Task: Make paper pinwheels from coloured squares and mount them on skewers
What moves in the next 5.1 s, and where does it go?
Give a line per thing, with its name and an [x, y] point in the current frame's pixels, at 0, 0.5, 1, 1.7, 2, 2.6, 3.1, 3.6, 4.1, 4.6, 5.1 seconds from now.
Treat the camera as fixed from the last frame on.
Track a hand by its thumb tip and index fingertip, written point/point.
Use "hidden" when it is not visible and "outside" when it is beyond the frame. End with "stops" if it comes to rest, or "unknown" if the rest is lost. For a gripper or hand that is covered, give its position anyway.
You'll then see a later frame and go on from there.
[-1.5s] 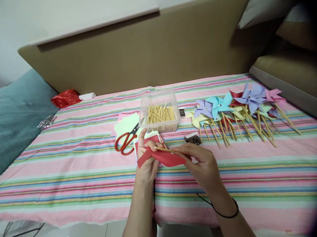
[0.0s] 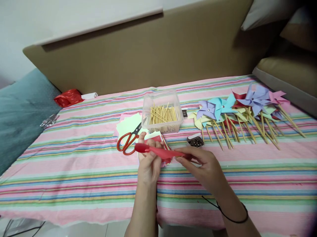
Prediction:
red paper pinwheel: [161, 153] [145, 140] [140, 138] [161, 107] [217, 83] [225, 96] stops
wooden skewer: [179, 155] [170, 157] [168, 158] [181, 134] [222, 119] [228, 122] stops
slit red paper square: [157, 140] [157, 140] [157, 140] [157, 140] [157, 140] [157, 140] [157, 140] [157, 140] [157, 140] [152, 156] [150, 154]
small white box: hidden hidden hidden hidden hidden hidden [153, 148] [153, 147] [153, 147] [153, 147] [140, 149]
left hand: [155, 148]/[144, 134] [144, 138]/[133, 138] [138, 138]/[126, 139] [138, 138]/[143, 131] [164, 143]/[164, 140] [161, 143]/[161, 138] [160, 151]/[153, 140] [156, 150]/[154, 143] [156, 151]/[154, 143] [155, 151]/[153, 142] [138, 143]/[129, 138]
right hand: [178, 158]/[174, 154] [180, 168]/[181, 174] [182, 171]/[184, 177] [194, 155]/[194, 158] [224, 139]/[224, 140] [228, 131]/[228, 138] [221, 136]/[219, 138] [169, 158]/[168, 155] [169, 157]/[167, 153] [161, 155]/[159, 157] [165, 151]/[163, 150]

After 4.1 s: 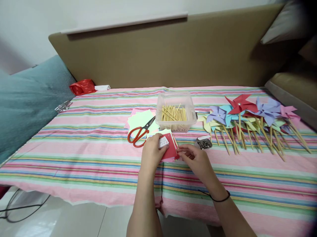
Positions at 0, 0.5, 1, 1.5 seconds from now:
slit red paper square: [169, 148] [167, 147] [165, 145] [169, 140]
small white box: [163, 142] [163, 141] [153, 141] [154, 139]
left hand: [166, 146]/[164, 138] [166, 145]/[164, 137] [153, 135]/[142, 130] [158, 134]/[148, 131]
right hand: [179, 152]/[177, 149] [173, 149]/[169, 150] [178, 146]/[174, 145] [185, 142]/[181, 140]

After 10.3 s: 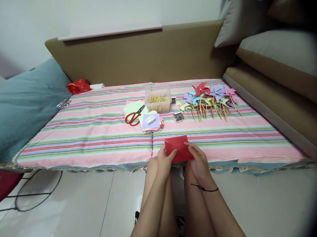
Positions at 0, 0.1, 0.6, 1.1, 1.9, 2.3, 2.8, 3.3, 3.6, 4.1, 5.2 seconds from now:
slit red paper square: [178, 149] [178, 151] [174, 144] [176, 147] [183, 151] [183, 153] [179, 150] [179, 151] [179, 152] [178, 151] [176, 156]
left hand: [178, 149]/[174, 144] [178, 150]/[173, 146] [170, 145]/[166, 143] [173, 148]/[168, 144] [182, 155]/[176, 147] [183, 156]/[178, 148] [180, 152]/[174, 146] [180, 152]/[172, 146] [180, 152]/[172, 146] [179, 152]/[172, 146] [168, 145]/[173, 146]
right hand: [189, 147]/[185, 143] [186, 148]/[184, 144] [183, 154]/[182, 146] [185, 153]/[181, 153] [184, 153]/[186, 153] [184, 153]/[186, 155] [183, 152]/[191, 139] [183, 152]/[190, 140] [182, 152]/[189, 140] [182, 153]/[189, 140] [179, 156]/[183, 142]

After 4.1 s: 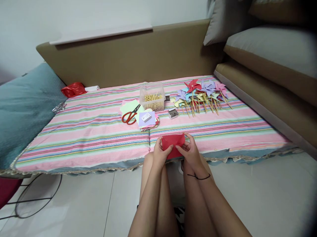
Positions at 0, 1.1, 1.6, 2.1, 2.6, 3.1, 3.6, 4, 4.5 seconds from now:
slit red paper square: [173, 145] [171, 150] [174, 146] [173, 153] [175, 151] [176, 149] [175, 150] [175, 149] [176, 147]
left hand: [174, 145]/[167, 140] [163, 139]/[168, 140] [170, 142]/[167, 136] [166, 140]/[169, 146] [174, 145]/[169, 141] [176, 146]/[172, 144] stops

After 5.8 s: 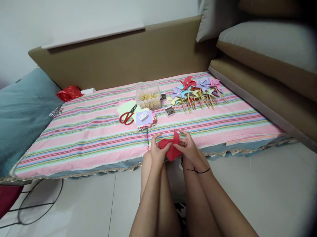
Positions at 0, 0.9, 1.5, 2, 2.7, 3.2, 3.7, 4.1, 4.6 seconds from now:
left hand: [171, 143]/[161, 135] [164, 138]/[162, 137] [163, 139]/[162, 140] [170, 140]/[167, 143] [173, 143]/[162, 139] stops

